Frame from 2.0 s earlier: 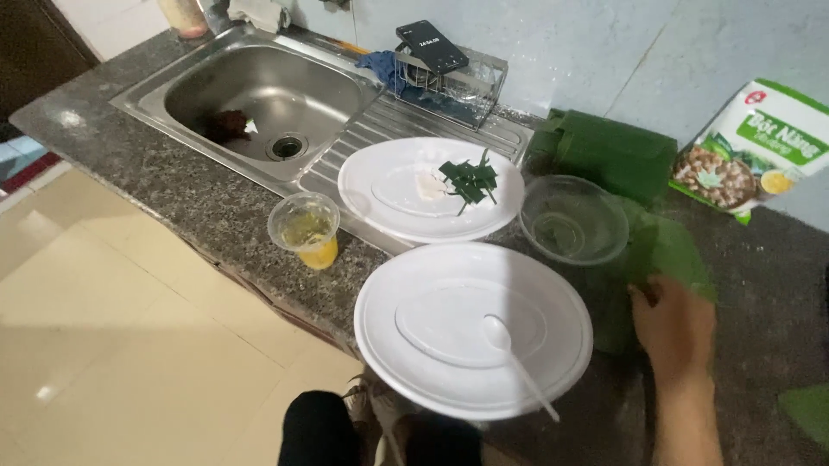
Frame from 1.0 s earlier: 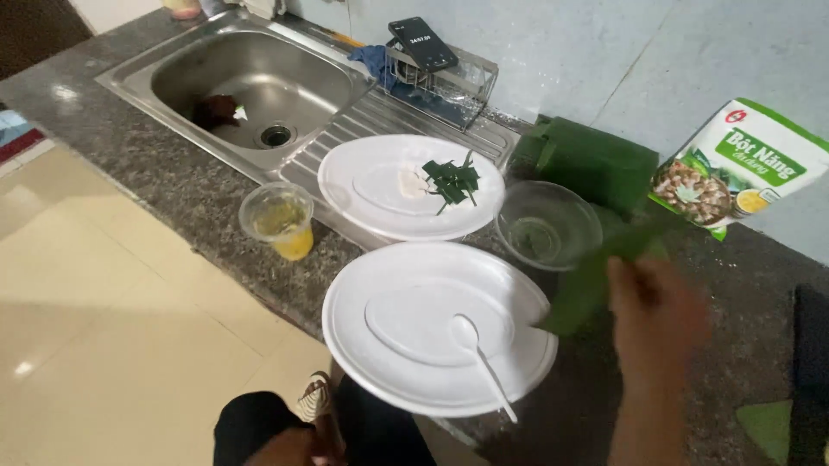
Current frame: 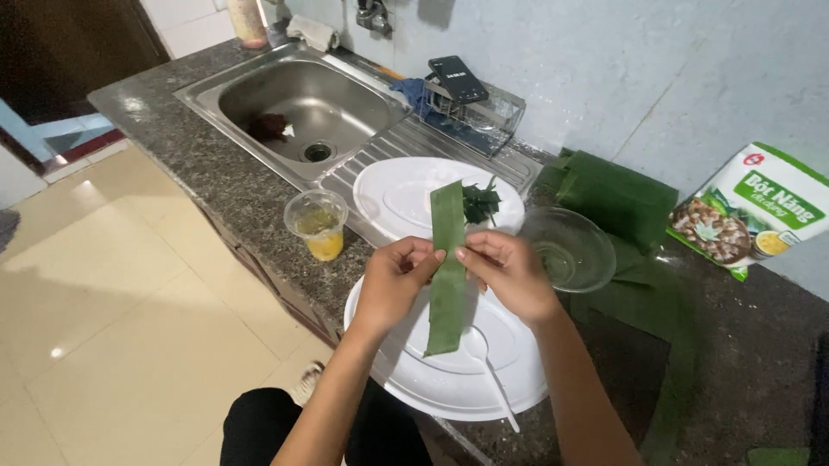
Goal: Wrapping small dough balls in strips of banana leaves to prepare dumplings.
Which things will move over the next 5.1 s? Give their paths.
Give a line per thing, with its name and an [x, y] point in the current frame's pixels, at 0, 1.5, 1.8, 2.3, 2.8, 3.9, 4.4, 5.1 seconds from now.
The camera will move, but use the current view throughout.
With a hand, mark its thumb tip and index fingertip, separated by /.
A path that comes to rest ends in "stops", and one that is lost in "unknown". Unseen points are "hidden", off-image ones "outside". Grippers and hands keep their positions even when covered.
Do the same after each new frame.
long banana leaf strip: [447, 268] [464, 250] [466, 242] [468, 249] [546, 222] [619, 308] stops
short banana leaf strip: hidden hidden hidden hidden hidden [615, 258] [621, 263] [496, 263]
left hand: [444, 257]/[442, 256] [461, 246]/[460, 243] [462, 244]/[462, 246] [462, 246]/[463, 244] [457, 247]/[464, 245] [431, 266]/[443, 262] [434, 268]/[444, 265] [488, 266]/[491, 254]
right hand: [461, 252]/[459, 251] [474, 245]/[480, 239] [478, 242]/[482, 239] [478, 243]/[484, 238] [554, 224]/[558, 222] [630, 256]/[630, 254] [600, 267]/[640, 249] [512, 232]/[526, 203]

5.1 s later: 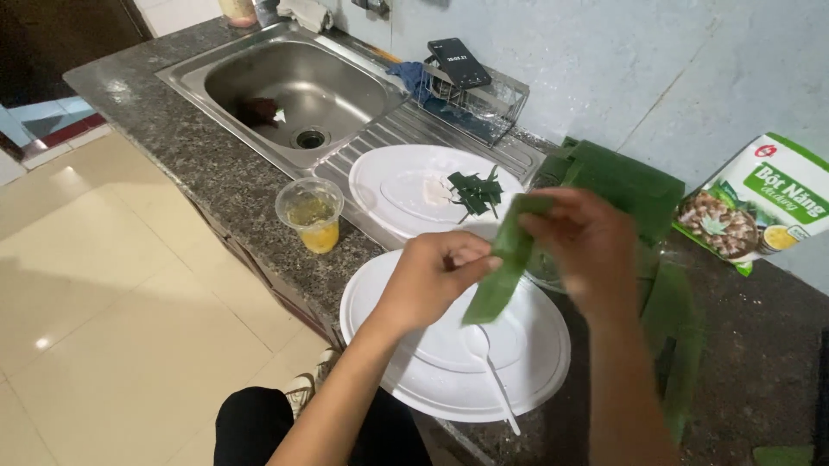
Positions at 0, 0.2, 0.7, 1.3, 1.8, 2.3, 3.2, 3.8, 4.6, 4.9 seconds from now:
short banana leaf strip: [505, 259] [474, 253] [452, 273] [460, 270] [455, 261] [459, 261] [474, 296] [474, 259] [462, 255] [452, 248]
left hand: [497, 263]/[500, 249] [467, 257]/[471, 252] [451, 251]/[454, 250] [460, 252]/[457, 247] [460, 254]/[448, 226] [458, 270]/[440, 237] [474, 306]/[462, 270] [474, 269]/[460, 236] [461, 267]/[448, 235] [458, 251]/[442, 222]
right hand: [522, 225]/[537, 195] [486, 242]/[500, 214] [464, 246]/[467, 231] [477, 243]/[467, 240] [472, 232]/[468, 213] [474, 240]/[470, 224] [484, 280]/[482, 267] [488, 238]/[487, 238] [457, 227]/[453, 225] [456, 219]/[454, 218]

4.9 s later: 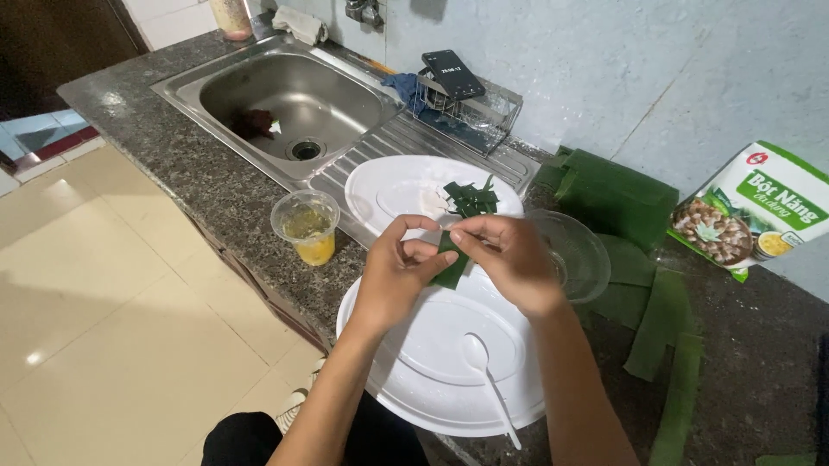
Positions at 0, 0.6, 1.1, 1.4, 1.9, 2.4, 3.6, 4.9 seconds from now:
short banana leaf strip: [449, 260] [445, 262] [431, 241] [420, 237] [427, 251] [444, 272] stops
left hand: [456, 264]/[439, 235] [447, 263]/[433, 236] [437, 249]/[420, 227] [428, 245]/[419, 228] [441, 265]/[431, 222] [451, 276]/[436, 243] [444, 259]/[439, 246] [445, 259]/[446, 249]
right hand: [453, 232]/[451, 230] [452, 235]/[453, 235] [453, 243]/[458, 211] [448, 267]/[440, 261] [460, 242]/[459, 241] [480, 214]/[482, 207] [460, 257]/[453, 244] [461, 257]/[456, 250]

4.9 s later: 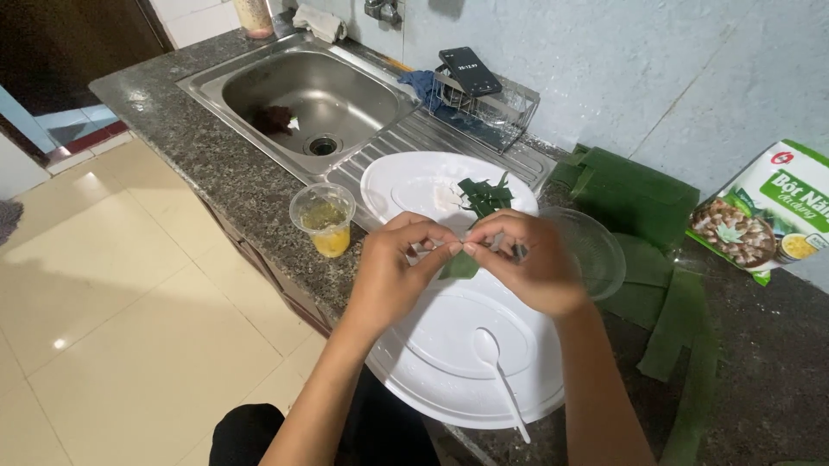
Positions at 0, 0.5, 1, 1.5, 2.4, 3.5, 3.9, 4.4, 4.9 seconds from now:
short banana leaf strip: [459, 261] [456, 262] [455, 264] [454, 269] [470, 262] [459, 284] [453, 288] stops
left hand: [459, 251]/[459, 241] [455, 244]/[457, 241] [461, 247]/[462, 243] [459, 248]/[457, 240] [460, 248]/[463, 221] [451, 267]/[455, 276] [449, 270]/[459, 285] [455, 293]/[454, 296] [456, 301]/[459, 296]
right hand: [474, 250]/[469, 243] [478, 245]/[475, 238] [477, 247]/[476, 242] [476, 247]/[472, 242] [472, 248]/[468, 243] [461, 271]/[462, 284] [467, 271]/[461, 290] [468, 278]/[458, 280] [466, 284]/[465, 301]

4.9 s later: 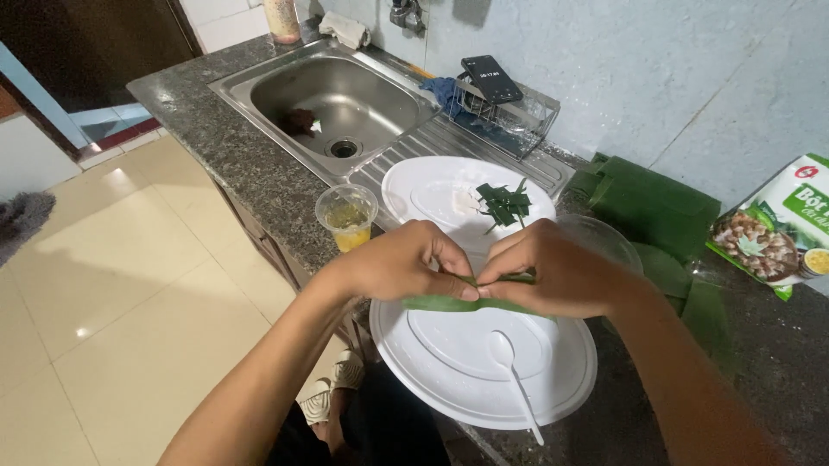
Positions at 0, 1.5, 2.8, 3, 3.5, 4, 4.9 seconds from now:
short banana leaf strip: [474, 295] [469, 271] [438, 276] [439, 279] [448, 312] [454, 322] [462, 318]
small banana leaf piece: hidden hidden [513, 248] [509, 233] [485, 239] stops
white plastic spoon: [516, 381] [516, 381] [516, 381] [516, 381] [516, 381] [545, 307] [512, 299]
left hand: [477, 302]/[479, 298] [471, 278]/[471, 283] [446, 289]/[455, 283] [441, 293]/[452, 285] [435, 305]/[442, 302] [436, 313]/[432, 295] [440, 311]/[440, 303]
right hand: [486, 286]/[484, 303] [486, 274]/[481, 284] [497, 251]/[490, 246] [497, 239]/[493, 224] [513, 319]/[519, 320] [549, 325]/[548, 319] [523, 308]/[511, 300]

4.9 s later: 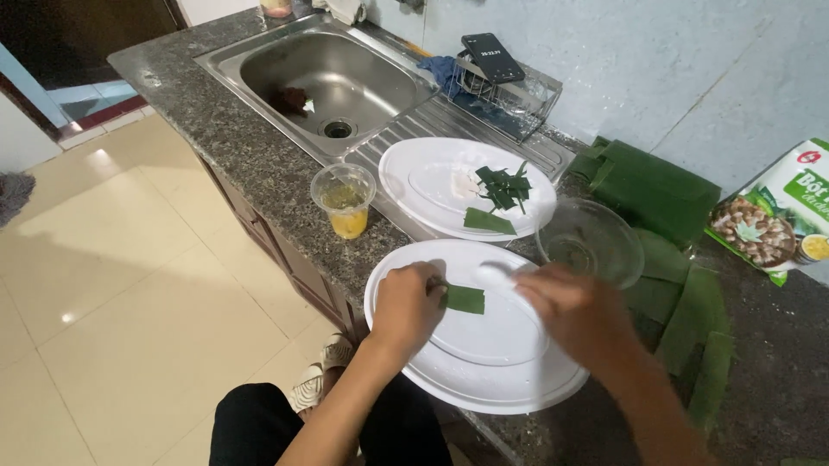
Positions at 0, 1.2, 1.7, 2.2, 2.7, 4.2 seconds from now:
white plastic spoon: [516, 278] [493, 294] [502, 275] [508, 217] [474, 180] [474, 185]
left hand: [440, 292]/[439, 283] [436, 295]/[431, 280] [436, 295]/[431, 280] [417, 254]/[418, 245] [441, 204]/[440, 194] [446, 199]/[448, 194]
right hand: [525, 288]/[513, 281] [493, 294]/[500, 297] [505, 279]/[505, 269] [519, 223]/[515, 215] [491, 205]/[480, 188] [485, 204]/[482, 191]

